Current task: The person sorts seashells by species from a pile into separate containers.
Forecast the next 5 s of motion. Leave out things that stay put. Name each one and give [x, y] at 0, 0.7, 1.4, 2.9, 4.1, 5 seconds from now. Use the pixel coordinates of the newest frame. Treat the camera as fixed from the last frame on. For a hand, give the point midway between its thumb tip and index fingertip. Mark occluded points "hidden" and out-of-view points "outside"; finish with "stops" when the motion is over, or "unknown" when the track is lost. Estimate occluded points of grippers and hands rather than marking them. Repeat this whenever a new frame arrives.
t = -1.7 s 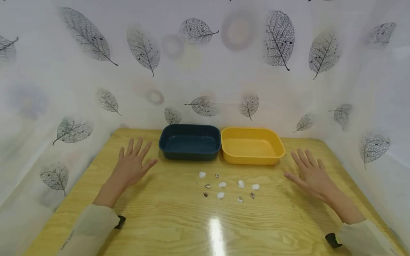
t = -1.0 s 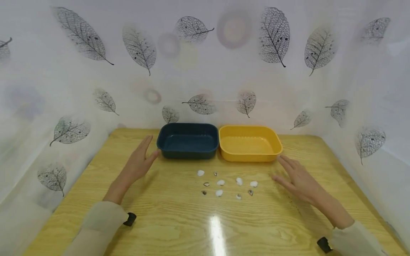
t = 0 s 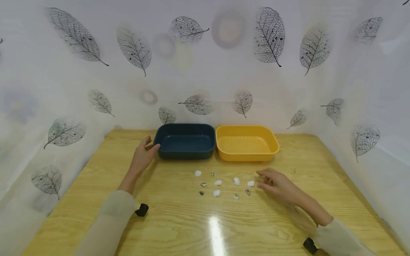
white seashell: [250, 183] [250, 183] [251, 183] [242, 164] [215, 133] [203, 128]
right hand: [257, 179] [251, 182] [249, 184] [242, 167] [214, 134] [204, 124]

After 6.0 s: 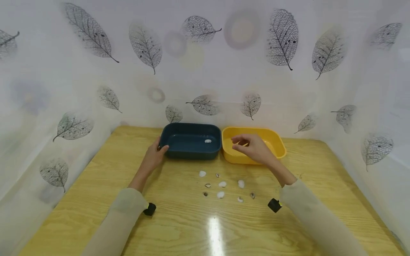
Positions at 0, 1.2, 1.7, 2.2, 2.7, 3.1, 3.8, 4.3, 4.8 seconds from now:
white seashell: [241, 183] [241, 183] [241, 183] [241, 183] [241, 183] [241, 183] [243, 181] [238, 176] [232, 160]
right hand: [232, 144] [252, 173] [246, 181] [241, 183] [239, 184] [239, 185] [241, 183] [237, 177] [231, 161]

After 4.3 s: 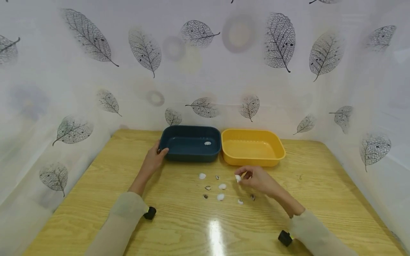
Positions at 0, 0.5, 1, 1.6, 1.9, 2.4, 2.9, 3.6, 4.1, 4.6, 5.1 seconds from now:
white seashell: [238, 178] [232, 162] [221, 147] [207, 136] [200, 133] [197, 137] [201, 145] stops
right hand: [237, 179] [231, 163] [219, 149] [205, 136] [200, 133] [195, 128] [204, 135] [217, 163] [224, 180] [224, 187] [222, 188]

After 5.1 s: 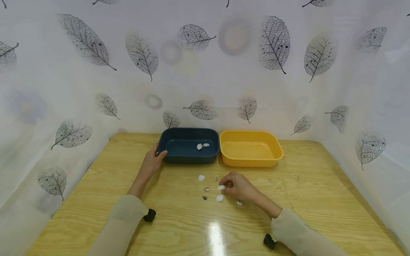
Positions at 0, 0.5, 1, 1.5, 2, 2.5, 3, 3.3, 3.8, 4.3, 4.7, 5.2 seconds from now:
white seashell: [221, 188] [223, 189] [225, 187] [223, 180] [217, 166] [209, 153] [199, 143] [195, 137] [190, 148] stops
right hand: [221, 189] [223, 191] [225, 189] [222, 181] [216, 168] [209, 154] [198, 142] [193, 136] [189, 132] [194, 145] [207, 166] [219, 182]

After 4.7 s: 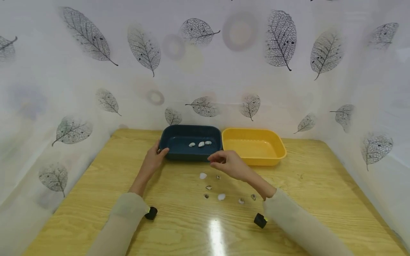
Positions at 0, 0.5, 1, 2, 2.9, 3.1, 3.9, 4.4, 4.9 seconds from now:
white seashell: [221, 197] [221, 197] [221, 197] [221, 197] [221, 196] [222, 196] [223, 188] [223, 183] [219, 179]
right hand: [208, 163] [221, 180] [225, 184] [222, 198] [221, 198] [222, 198] [222, 190] [221, 185] [218, 181]

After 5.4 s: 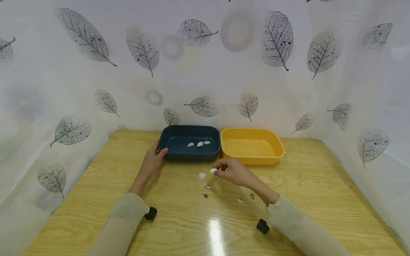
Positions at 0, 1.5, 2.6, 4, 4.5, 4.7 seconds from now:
white seashell: [213, 171] [202, 152] stops
right hand: [212, 172] [206, 138] [207, 170] [201, 176] stops

